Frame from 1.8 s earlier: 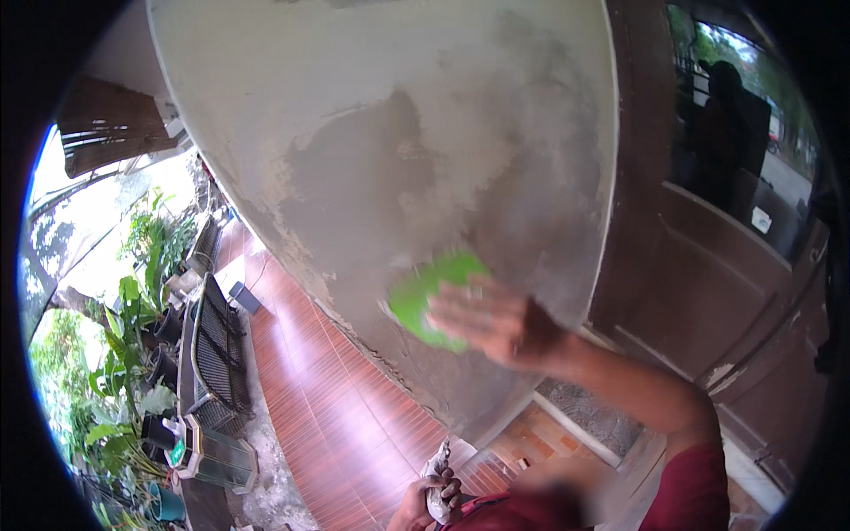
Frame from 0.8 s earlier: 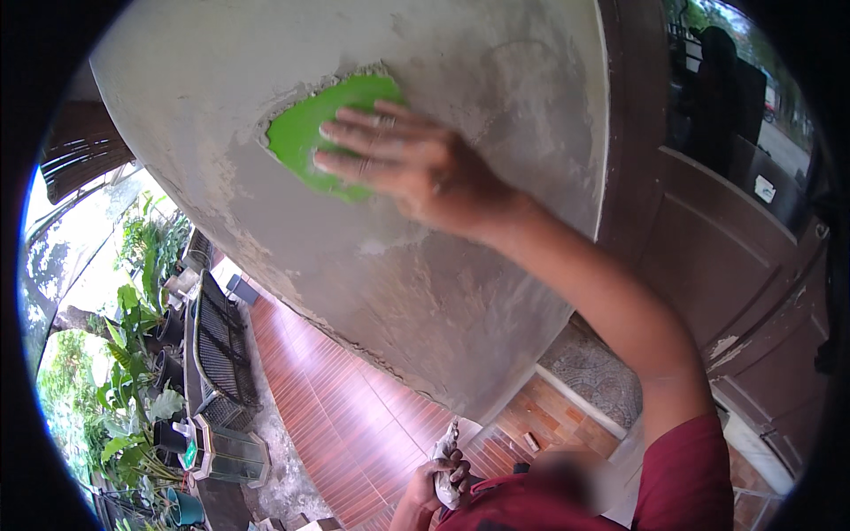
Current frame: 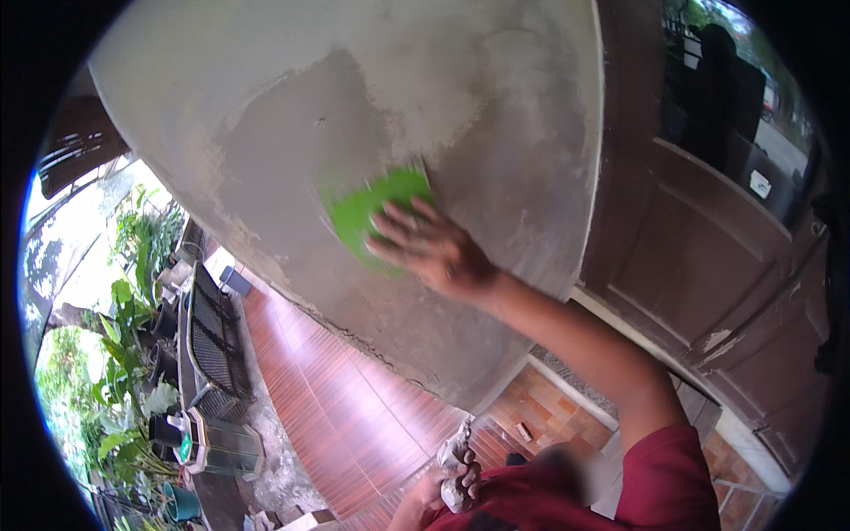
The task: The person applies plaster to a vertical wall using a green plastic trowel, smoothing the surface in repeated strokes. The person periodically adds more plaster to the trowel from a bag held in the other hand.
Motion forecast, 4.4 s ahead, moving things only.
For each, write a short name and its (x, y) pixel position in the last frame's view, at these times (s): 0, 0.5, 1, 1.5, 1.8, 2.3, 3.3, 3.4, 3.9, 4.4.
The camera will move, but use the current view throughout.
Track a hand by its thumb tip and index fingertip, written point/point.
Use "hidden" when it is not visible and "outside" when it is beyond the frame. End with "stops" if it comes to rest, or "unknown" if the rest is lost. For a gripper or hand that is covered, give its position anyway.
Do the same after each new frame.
green plastic trowel: (381, 216) (522, 408) (515, 445) (510, 448) (514, 451) (516, 461) (519, 469) (517, 467) (515, 379) (504, 79)
plastic bag of plaster: (454, 473) (440, 464) (455, 480) (452, 491) (453, 492) (452, 490) (411, 482) (405, 483) (390, 470) (364, 456)
left hand: (461, 470)/(468, 461) (454, 479)/(456, 461) (470, 488)/(472, 476) (466, 502)/(470, 491) (467, 502)/(468, 494) (466, 496)/(468, 485) (417, 497)/(427, 486) (392, 495)/(418, 493) (375, 471)/(397, 485) (372, 422)/(389, 438)
right hand: (412, 245)/(366, 239) (540, 403)/(534, 383) (540, 433)/(527, 411) (535, 438)/(522, 414) (541, 442)/(526, 420) (541, 450)/(526, 425) (547, 456)/(523, 433) (547, 455)/(524, 430) (538, 387)/(529, 364) (498, 113)/(500, 85)

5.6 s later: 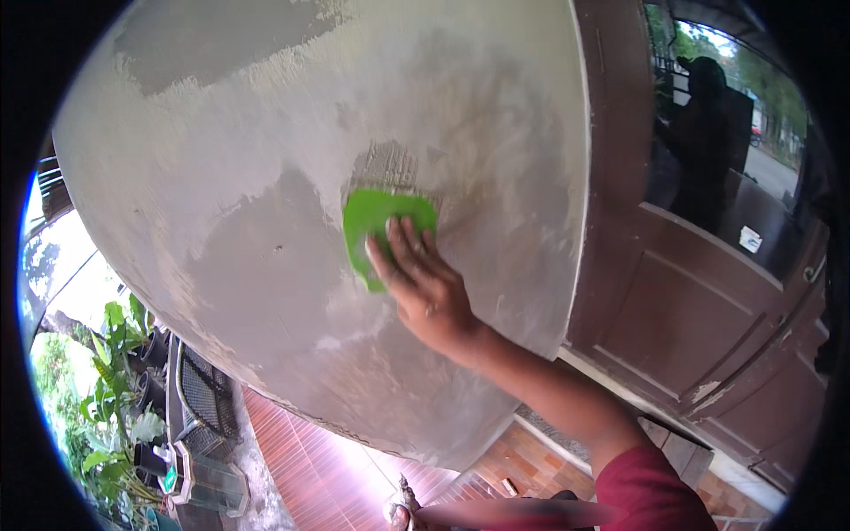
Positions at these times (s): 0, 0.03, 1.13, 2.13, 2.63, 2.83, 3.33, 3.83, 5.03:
green plastic trowel: (386, 235) (385, 251) (271, 317) (284, 420) (273, 421) (303, 388) (282, 404) (306, 422) (292, 424)
plastic bag of plaster: (401, 507) (403, 508) (408, 527) outside outside outside outside stops
left hand: (396, 485)/(413, 492) (398, 486)/(415, 493) (394, 519)/(411, 522) outside outside outside outside outside outside
right hand: (404, 271)/(378, 236) (399, 290)/(373, 258) (339, 348)/(281, 318) (320, 443)/(275, 425) (300, 442)/(261, 428) (337, 424)/(301, 404) (307, 433)/(281, 418) (335, 446)/(301, 435) (310, 448)/(284, 438)

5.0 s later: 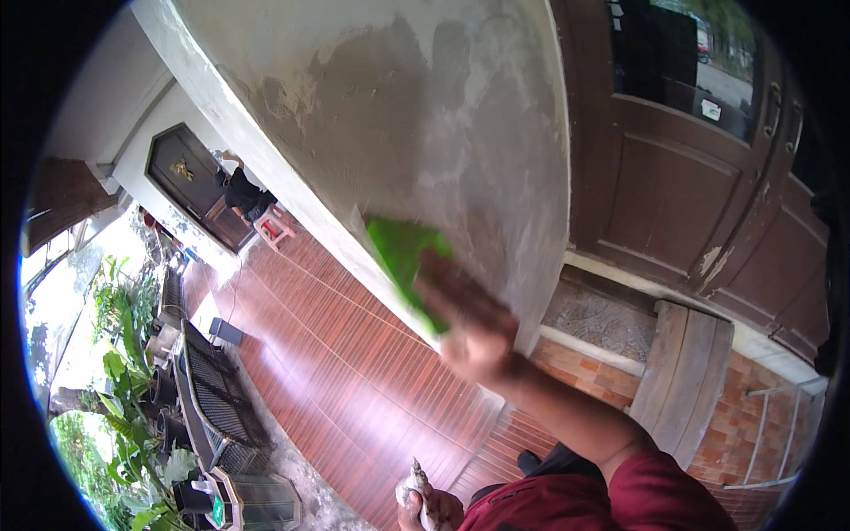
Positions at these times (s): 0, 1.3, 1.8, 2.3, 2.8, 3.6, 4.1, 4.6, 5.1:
green plastic trowel: (409, 265) (466, 246) (463, 344) (410, 311) (485, 286) (399, 230) (340, 218) (296, 233) (320, 209)
plastic bag of plaster: (416, 493) (433, 499) (430, 503) (426, 505) (430, 499) (428, 498) (423, 496) (420, 486) (441, 478)
left hand: (406, 490)/(427, 507) (428, 502)/(443, 506) (425, 505)/(441, 507) (422, 511)/(438, 514) (421, 499)/(441, 511) (430, 495)/(446, 497) (446, 484)/(460, 485) (450, 465)/(463, 468) (457, 456)/(469, 459)
right hand: (427, 305)/(409, 276) (481, 282)/(476, 255) (474, 365)/(465, 348) (427, 336)/(404, 326) (491, 314)/(488, 307) (416, 283)/(399, 239) (372, 272)/(333, 234) (353, 256)/(286, 223) (374, 237)/(334, 203)

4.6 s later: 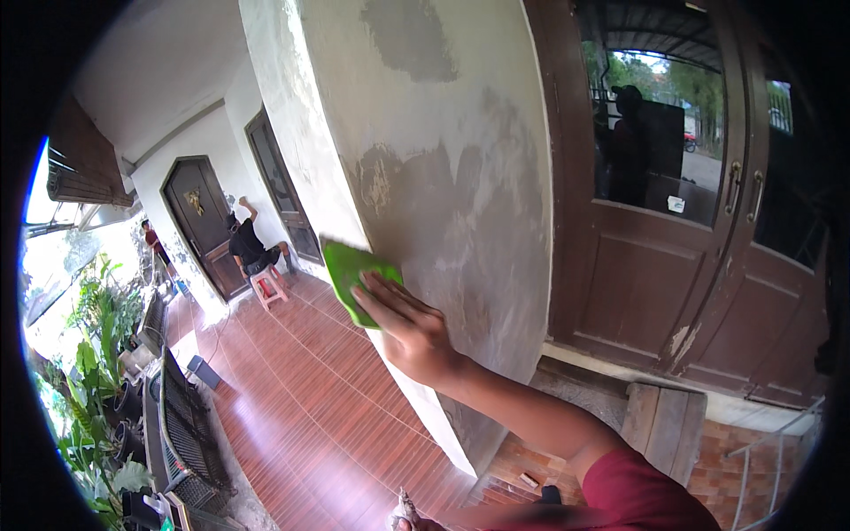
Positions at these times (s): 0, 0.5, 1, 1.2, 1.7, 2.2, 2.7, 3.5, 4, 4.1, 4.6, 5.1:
green plastic trowel: (360, 280) (384, 267) (388, 159) (397, 244) (412, 264) (450, 229) (447, 182) (482, 149) (475, 163) (464, 152) (485, 163) (497, 198)
plastic bag of plaster: (404, 514) (424, 507) (419, 506) (419, 507) (420, 512) (436, 493) (492, 462) (513, 451) (513, 450) (512, 450) (513, 446) (521, 445)
left hand: (433, 495)/(444, 501) (439, 487)/(449, 493) (442, 483)/(452, 489) (443, 484)/(452, 489) (448, 481)/(456, 485) (464, 464)/(471, 468) (495, 441)/(501, 444) (517, 441)/(519, 443) (520, 433)/(521, 436) (520, 431)/(521, 434) (519, 425)/(520, 429) (525, 433)/(525, 436)
right hand: (392, 305)/(361, 271) (411, 293)/(397, 265) (402, 198)/(389, 159) (425, 267)/(395, 241) (441, 280)/(412, 274) (480, 240)/(454, 240) (474, 188)/(459, 200) (503, 178)/(492, 145) (484, 187)/(483, 157) (464, 183)/(464, 148) (493, 192)/(489, 161) (502, 226)/(508, 196)

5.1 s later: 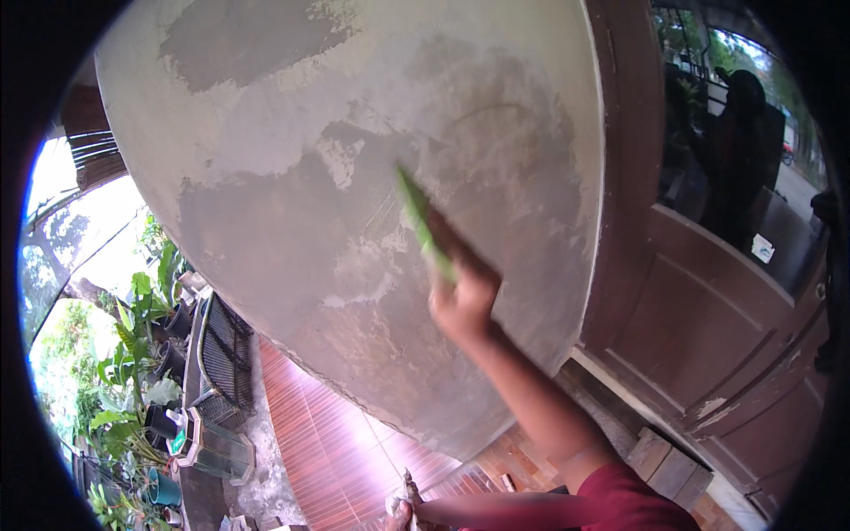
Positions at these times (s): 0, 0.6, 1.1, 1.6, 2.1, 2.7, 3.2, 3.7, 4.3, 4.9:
green plastic trowel: (422, 219) (419, 210) (318, 268) (250, 328) (306, 358) (452, 448) (461, 426) (480, 418) (506, 428) (460, 396)
plastic bag of plaster: (404, 500) (404, 509) (392, 507) (349, 495) (335, 487) (404, 482) (413, 462) (434, 457) (463, 464) (393, 474)
left hand: (410, 494)/(421, 491) (415, 492)/(424, 490) (402, 496)/(413, 492) (360, 498)/(375, 495) (342, 492)/(358, 489) (420, 489)/(423, 472) (434, 461)/(427, 444) (453, 455)/(449, 443) (486, 461)/(482, 449) (414, 476)/(421, 464)
right hand: (436, 257)/(426, 222) (421, 234)/(421, 200) (338, 300)/(309, 276) (274, 350)/(236, 340) (307, 387)/(306, 371) (450, 476)/(479, 466) unknown

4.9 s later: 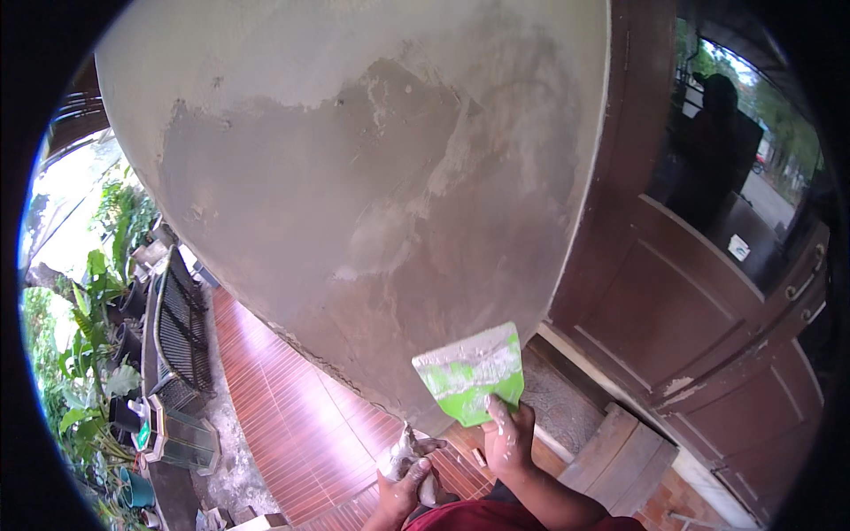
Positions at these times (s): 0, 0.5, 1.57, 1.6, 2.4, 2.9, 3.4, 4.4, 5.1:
green plastic trowel: (471, 374) (485, 346) (416, 418) (418, 424) (388, 481) (379, 491) (379, 495) stops
plastic bag of plaster: (402, 462) (354, 462) (303, 462) (301, 462) (318, 479) (313, 483) stops
left hand: (428, 463)/(428, 448) (372, 464)/(361, 432) (295, 462)/(325, 448) (285, 458)/(323, 447) (305, 470)/(333, 476) (309, 479)/(330, 477) (315, 483)/(332, 486) (312, 492)/(329, 489) (316, 487)/(328, 480)
right hand: (492, 401)/(484, 402) (504, 372)/(501, 368) (446, 428)/(446, 401) (444, 436)/(445, 408) (411, 483)/(404, 464) (404, 486)/(399, 458) (404, 491)/(398, 461) stops

